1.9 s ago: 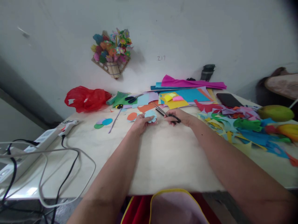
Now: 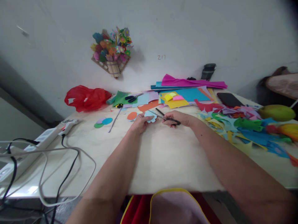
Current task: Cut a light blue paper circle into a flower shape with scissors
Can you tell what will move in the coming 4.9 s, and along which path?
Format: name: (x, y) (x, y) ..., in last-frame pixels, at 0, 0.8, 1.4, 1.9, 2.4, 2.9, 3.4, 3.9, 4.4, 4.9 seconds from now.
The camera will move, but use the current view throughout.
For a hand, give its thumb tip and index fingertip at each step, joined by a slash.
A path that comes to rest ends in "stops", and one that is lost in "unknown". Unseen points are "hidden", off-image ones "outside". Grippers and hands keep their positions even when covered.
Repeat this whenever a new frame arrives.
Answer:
right hand: (163, 124)/(163, 123) (162, 123)/(163, 123) (162, 123)/(163, 124) (162, 123)/(163, 124) (162, 123)/(163, 124) (164, 121)/(166, 122) (161, 117)/(162, 119) (158, 120)/(161, 121) (160, 117)/(163, 120) (159, 120)/(161, 121)

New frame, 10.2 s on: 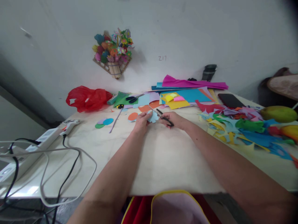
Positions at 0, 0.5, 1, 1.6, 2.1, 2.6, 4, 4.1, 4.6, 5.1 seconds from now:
light blue paper flower: (153, 116) (154, 116) (157, 120) (160, 120) (156, 118) (157, 117) (149, 112) stops
black-handled scissors: (161, 117) (164, 114) (167, 108) (166, 108) (166, 108) (165, 109) (165, 117) stops
left hand: (153, 113)/(152, 114) (155, 113)/(154, 115) (161, 117)/(160, 116) (162, 120)/(159, 120) (158, 118)/(156, 118) (160, 119)/(159, 119) (151, 115)/(152, 112) stops
right hand: (158, 121)/(160, 121) (161, 117)/(162, 117) (164, 115)/(164, 110) (163, 116)/(163, 110) (163, 116)/(163, 110) (161, 116)/(162, 110) (162, 120)/(165, 122) stops

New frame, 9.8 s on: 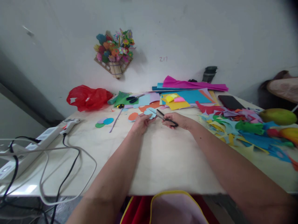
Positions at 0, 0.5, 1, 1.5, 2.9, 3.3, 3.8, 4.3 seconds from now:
light blue paper flower: (150, 113) (150, 113) (151, 114) (152, 115) (156, 116) stops

